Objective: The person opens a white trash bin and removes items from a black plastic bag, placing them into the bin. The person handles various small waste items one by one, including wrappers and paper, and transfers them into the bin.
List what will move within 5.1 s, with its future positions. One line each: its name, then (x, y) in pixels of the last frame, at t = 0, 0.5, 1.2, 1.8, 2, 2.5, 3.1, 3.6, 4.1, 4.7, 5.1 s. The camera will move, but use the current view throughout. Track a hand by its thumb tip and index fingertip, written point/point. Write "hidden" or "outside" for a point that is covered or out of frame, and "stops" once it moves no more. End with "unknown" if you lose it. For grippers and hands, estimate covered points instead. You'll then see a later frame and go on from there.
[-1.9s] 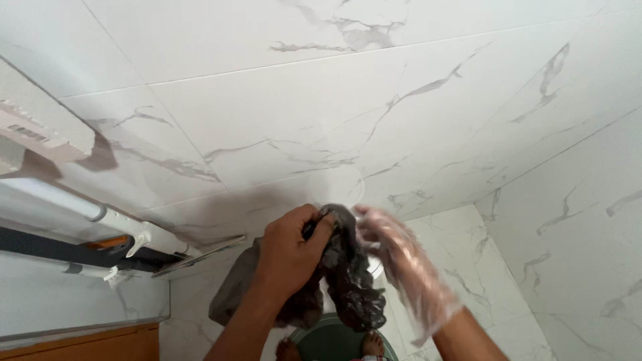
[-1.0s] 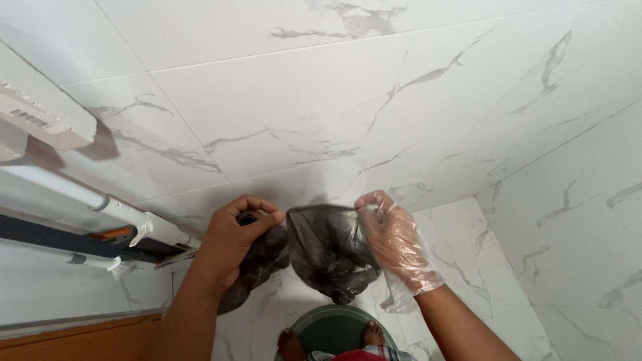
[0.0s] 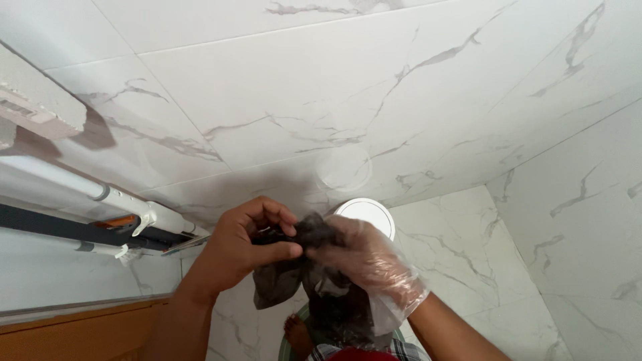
black plastic bag: (319, 276) (333, 264) (339, 278) (332, 279) (336, 290) (318, 299) (320, 278) (282, 264) (285, 263) (311, 255) (314, 250)
left hand: (296, 249)/(292, 224) (307, 244)/(293, 250) (335, 241)/(316, 242) (283, 203)/(286, 209) (294, 269)/(282, 252) (258, 293)/(255, 278) (257, 279)/(260, 262) (251, 226)/(258, 225) (271, 232)/(276, 232) (272, 201)/(282, 202) (299, 200)/(283, 215)
right hand: (311, 254)/(303, 233) (342, 230)/(335, 219) (339, 224)/(337, 221) (346, 240)/(344, 241) (345, 253)/(344, 251) (317, 281)/(311, 278) (285, 258)/(276, 259) (307, 163)/(312, 160) (302, 238)/(298, 237) (393, 226)/(390, 222) (414, 224)/(424, 225)

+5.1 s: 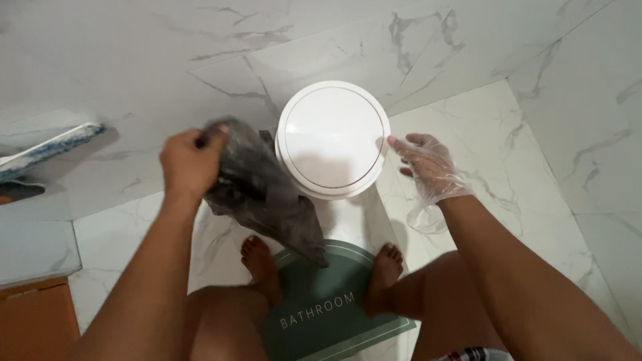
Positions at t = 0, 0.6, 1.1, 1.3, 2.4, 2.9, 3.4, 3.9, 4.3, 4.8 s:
black plastic bag: (263, 193) (292, 207) (295, 211) (306, 220) (244, 254) (243, 217) (231, 222) (202, 245) (195, 246) (151, 247)
round white bin lid: (333, 137) (330, 139) (338, 136) (358, 117) (362, 177) (345, 197) stops
left hand: (227, 129)/(212, 154) (287, 168)/(275, 170) (274, 167)/(276, 182) (297, 178)/(289, 198) (220, 220)/(214, 232) (213, 184)/(216, 196) (211, 172)/(213, 172) (152, 196)/(160, 201) (100, 187)/(104, 192) (94, 213)/(98, 205)
right hand: (390, 139)/(405, 140) (374, 186)/(371, 175) (381, 165)/(384, 168) (400, 180)/(393, 170) (380, 218)/(382, 219) (366, 213)/(373, 217) (240, 223)/(245, 171) (199, 146)/(204, 142) (193, 171)/(214, 144) (216, 156)/(239, 144)

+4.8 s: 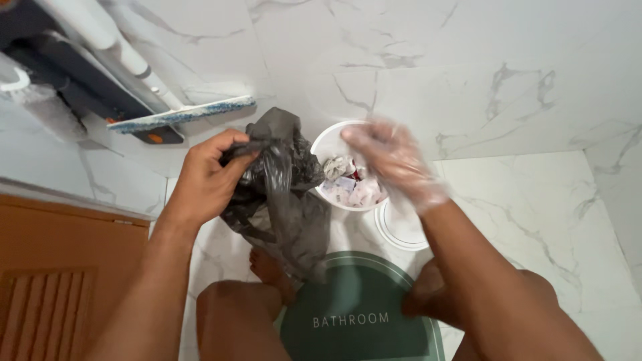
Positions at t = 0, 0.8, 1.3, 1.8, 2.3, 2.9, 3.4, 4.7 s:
black plastic bag: (279, 191) (261, 195) (270, 194) (279, 189) (280, 184) (291, 174) (293, 181) (302, 180)
small crumpled tissue wad: (343, 197) (343, 197) (343, 197) (343, 197) (343, 197) (343, 197) (356, 209) (290, 172)
left hand: (255, 152)/(259, 148) (204, 148)/(201, 145) (232, 195)/(237, 189) (248, 164)/(241, 165) (224, 164)/(216, 169) (262, 174)/(254, 176) (273, 173)/(267, 170) (267, 149)/(273, 142)
right hand: (345, 138)/(353, 139) (329, 99)/(342, 107) (335, 95)/(341, 102) (340, 114)/(343, 108) (373, 231)/(377, 216) (365, 209)/(368, 193) (372, 206)/(374, 200) (293, 180)/(301, 162)

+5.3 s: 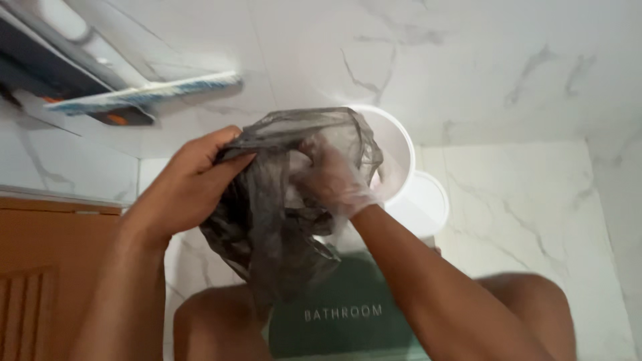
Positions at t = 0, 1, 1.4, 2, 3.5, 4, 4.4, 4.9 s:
black plastic bag: (286, 196) (251, 210) (264, 192) (261, 191) (244, 208) (269, 185) (270, 207) (240, 214)
crumpled tissues with barcode wrapper: hidden (339, 192) (350, 186) (340, 188) (403, 167) (407, 138) (339, 140) (372, 264)
left hand: (254, 154)/(265, 155) (208, 202)/(207, 201) (224, 213)/(223, 215) (229, 200)/(230, 194) (165, 179)/(174, 189) (211, 159)/(214, 155) (229, 146)/(236, 142) (234, 158)/(237, 166)
right hand: (298, 184)/(295, 157) (345, 200)/(349, 187) (337, 207)/(340, 198) (342, 203)/(344, 201) (424, 134)/(403, 130) (438, 130)/(421, 112) (371, 121)/(377, 86) (387, 243)/(343, 224)

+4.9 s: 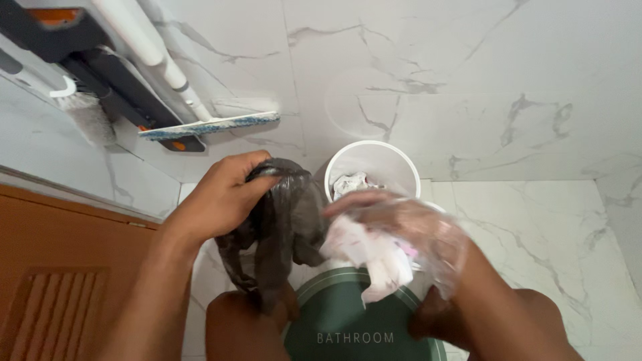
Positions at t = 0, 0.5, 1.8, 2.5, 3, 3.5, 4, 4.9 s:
black plastic bag: (276, 221) (275, 242) (268, 231) (287, 211) (302, 195) (285, 196) (298, 201) (305, 205)
crumpled tissues with barcode wrapper: (369, 256) (336, 262) hidden (313, 215) (310, 194) (300, 195) hidden hidden
pinkish crumpled tissue wad: (381, 213) (381, 213) (381, 213) (381, 213) (381, 213) (381, 213) (385, 236) (352, 214)
left hand: (275, 179)/(277, 186) (266, 217)/(275, 220) (219, 193)/(220, 201) (250, 167)/(254, 173) (270, 162)/(269, 163) (247, 175)/(247, 175) (277, 182)/(278, 181) (304, 175)/(307, 175)
right hand: (381, 241)/(350, 228) (312, 245)/(317, 227) (361, 216)/(361, 219) (362, 230)/(354, 225) (395, 201)/(395, 203) (394, 223)/(379, 197) (373, 226)/(387, 207) (370, 229)/(370, 215)

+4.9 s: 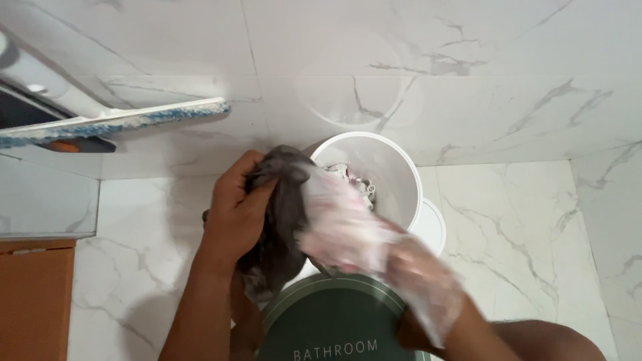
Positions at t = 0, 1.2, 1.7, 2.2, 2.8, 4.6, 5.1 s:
black plastic bag: (279, 221) (254, 228) (255, 239) (240, 229) (232, 213) (294, 219) (270, 214)
pinkish crumpled tissue wad: (339, 221) (298, 220) (276, 224) (269, 234) hidden (360, 248) (328, 227)
left hand: (274, 177)/(280, 177) (225, 192)/(235, 162) (242, 196)/(253, 171) (208, 177)/(217, 171) (153, 196)/(149, 190) (270, 154)/(266, 151) (241, 170)/(240, 172)
right hand: (359, 235)/(353, 212) (331, 227)/(355, 223) (303, 237)/(289, 220) (329, 217)/(323, 214) (337, 204)/(342, 209) (456, 206)/(463, 188) (503, 222)/(512, 212)

